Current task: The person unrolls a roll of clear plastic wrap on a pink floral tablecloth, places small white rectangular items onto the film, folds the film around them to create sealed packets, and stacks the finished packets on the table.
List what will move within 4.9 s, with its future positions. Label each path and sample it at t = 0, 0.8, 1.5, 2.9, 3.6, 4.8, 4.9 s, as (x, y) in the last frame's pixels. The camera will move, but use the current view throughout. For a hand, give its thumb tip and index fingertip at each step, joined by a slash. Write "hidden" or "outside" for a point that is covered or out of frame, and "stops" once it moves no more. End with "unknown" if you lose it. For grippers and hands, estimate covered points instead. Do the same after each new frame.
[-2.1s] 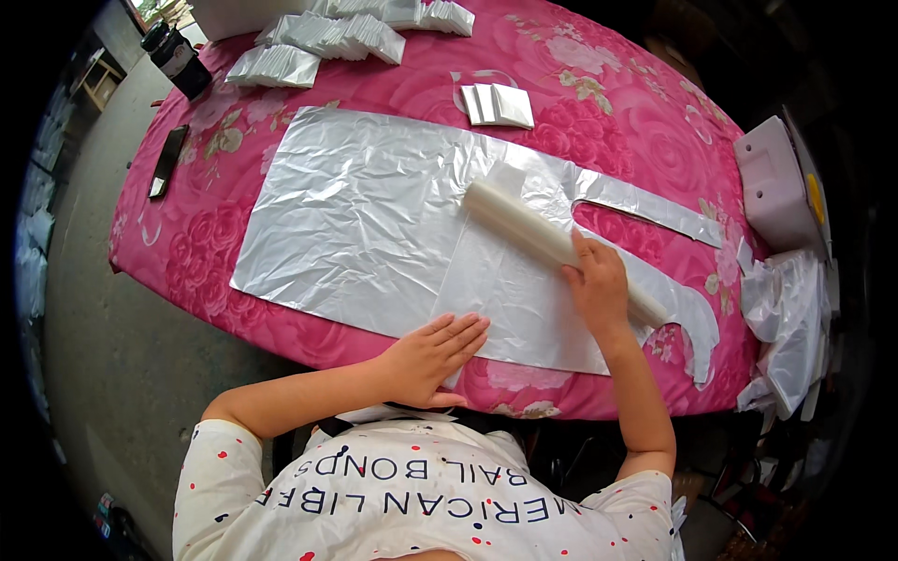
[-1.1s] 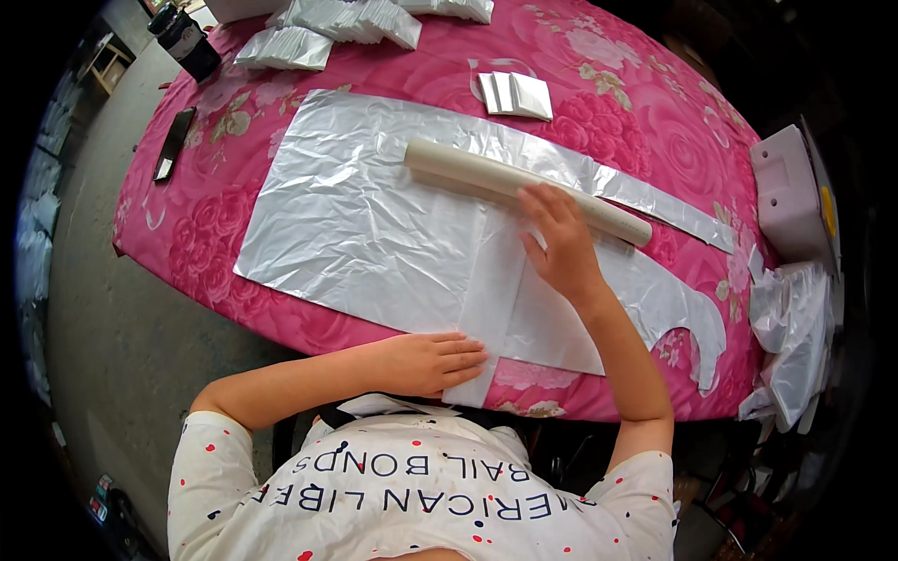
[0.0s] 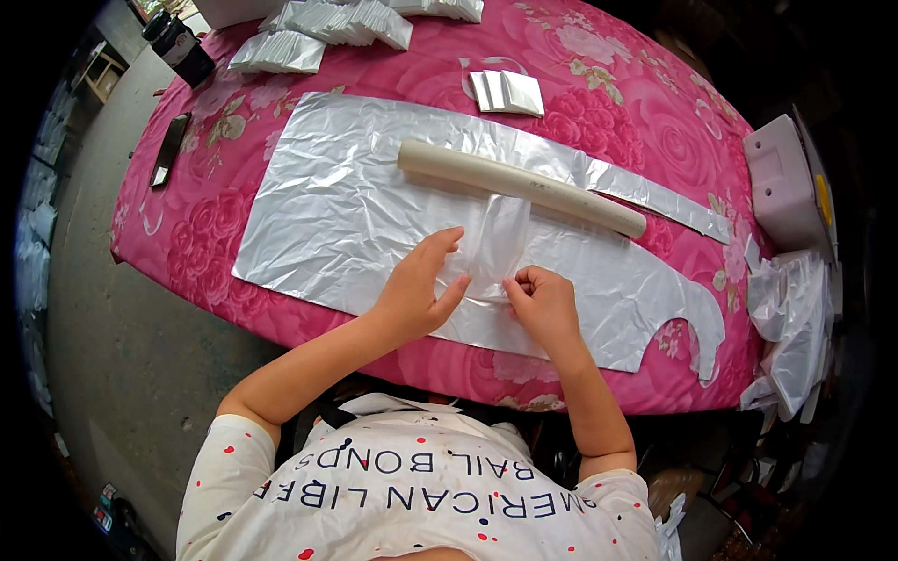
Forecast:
white plastic apron: (495, 250) (500, 248) (494, 302) (494, 268) (372, 340) (541, 97) (541, 97)
left hand: (469, 284)/(462, 230) (475, 303)/(492, 261) (463, 321)/(492, 289) (512, 311)/(489, 224) (369, 382)/(384, 382) (392, 361)/(396, 328) (406, 360)/(412, 330)
right hand: (508, 281)/(511, 287) (510, 287)/(503, 255) (518, 306)/(503, 293) (525, 293)/(540, 288) (348, 368)/(348, 304) (528, 167)/(530, 144) (553, 213)/(553, 180)

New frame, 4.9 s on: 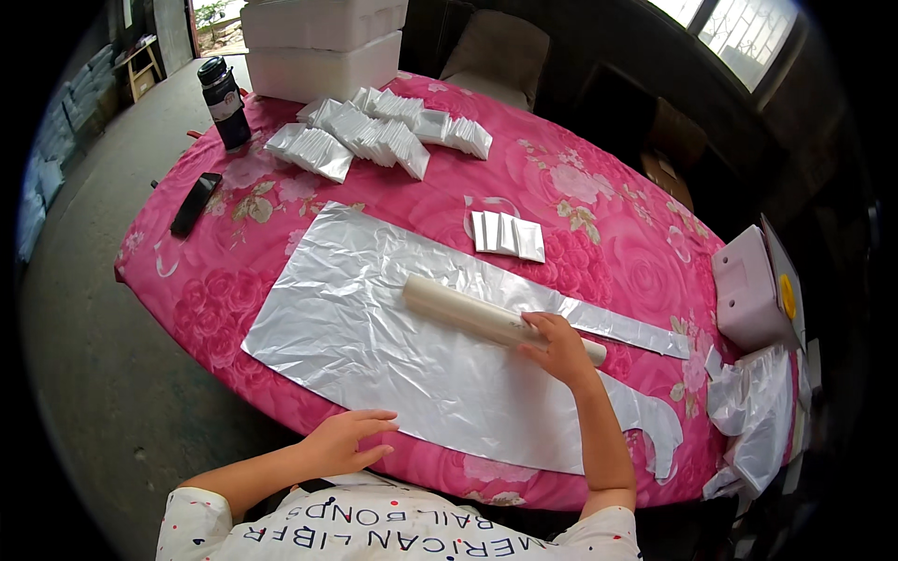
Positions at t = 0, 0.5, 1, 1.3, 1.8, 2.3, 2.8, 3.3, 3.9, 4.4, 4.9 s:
beige plastic tube: (502, 321) (496, 394) (526, 402) (528, 402) (539, 408) (519, 403) stops
white plastic apron: (432, 353) (432, 353) (432, 353) (505, 369) (449, 351) (438, 345) (432, 344) (429, 340) (438, 346) (417, 328) (420, 335)
left hand: (389, 452)/(397, 428) (491, 461)/(506, 404) (512, 462)/(532, 418) (512, 459)/(536, 417) (433, 375)/(432, 377) (427, 370)/(452, 358) (487, 410)/(506, 378) (492, 407)/(506, 373) (496, 411)/(508, 377) (498, 405)/(512, 374) (516, 290)/(523, 310)
right hand: (527, 342)/(529, 314) (504, 448)/(511, 417) (657, 432)/(664, 424) (639, 430)/(645, 438) (480, 480)/(497, 455) (470, 492)/(496, 488) (473, 490)/(495, 492) (552, 310)/(527, 331) (653, 275)/(639, 256) (339, 353)/(353, 312) (523, 426)/(540, 386)

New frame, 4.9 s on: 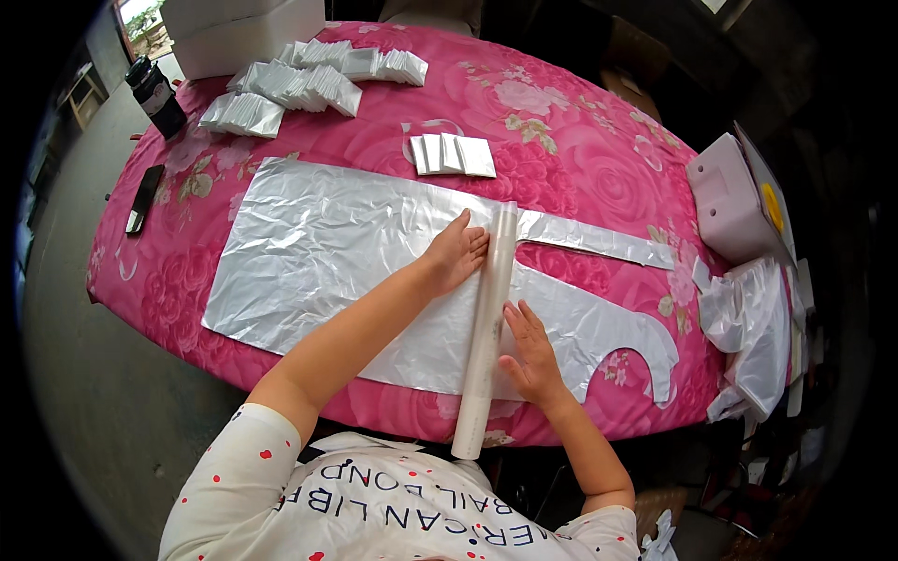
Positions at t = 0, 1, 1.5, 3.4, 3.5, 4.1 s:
beige plastic tube: (488, 330) (251, 274) (260, 271) (371, 377) (370, 380) (407, 345)
white plastic apron: (376, 273) (293, 239) (313, 227) (458, 301) (468, 300) (445, 304)
left hand: (467, 209)/(483, 232) (248, 372)/(218, 336) (258, 395)/(283, 370) (301, 461)/(316, 445) (296, 465)/(310, 448) (374, 362)/(384, 326)
right hand: (497, 355)/(509, 309) (226, 302)/(223, 273) (252, 245)/(263, 233) (518, 239)/(520, 249) (538, 234)/(538, 244) (494, 222)/(496, 230)

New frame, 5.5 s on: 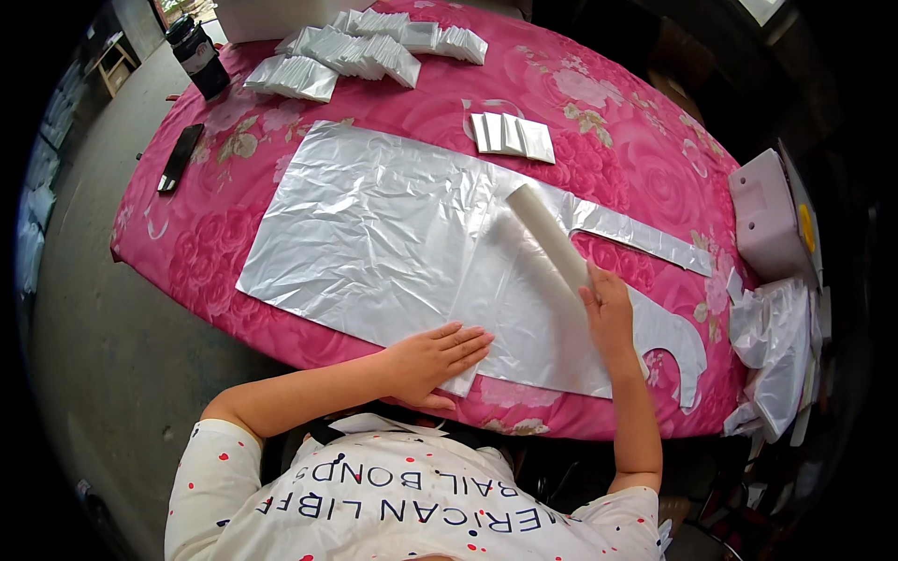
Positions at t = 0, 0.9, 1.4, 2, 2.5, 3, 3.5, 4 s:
beige plastic tube: (575, 269) (520, 227) stops
white plastic apron: (480, 288) (480, 327) (476, 336) (493, 284) (495, 283) (477, 336) (476, 337) (475, 291)
left hand: (456, 409)/(488, 349) (446, 396)/(476, 384) (453, 357)/(476, 316) (476, 361)/(484, 307) (465, 323)/(482, 294) (453, 364)/(472, 338) (452, 358)/(472, 331) (459, 301)/(439, 255)
right hand: (578, 292)/(584, 263) (511, 334)/(486, 305) (500, 345)/(493, 328) (497, 314)/(510, 301) (514, 308)/(498, 282) (493, 344)/(482, 331) (499, 348)/(491, 334) (494, 297)/(498, 312)

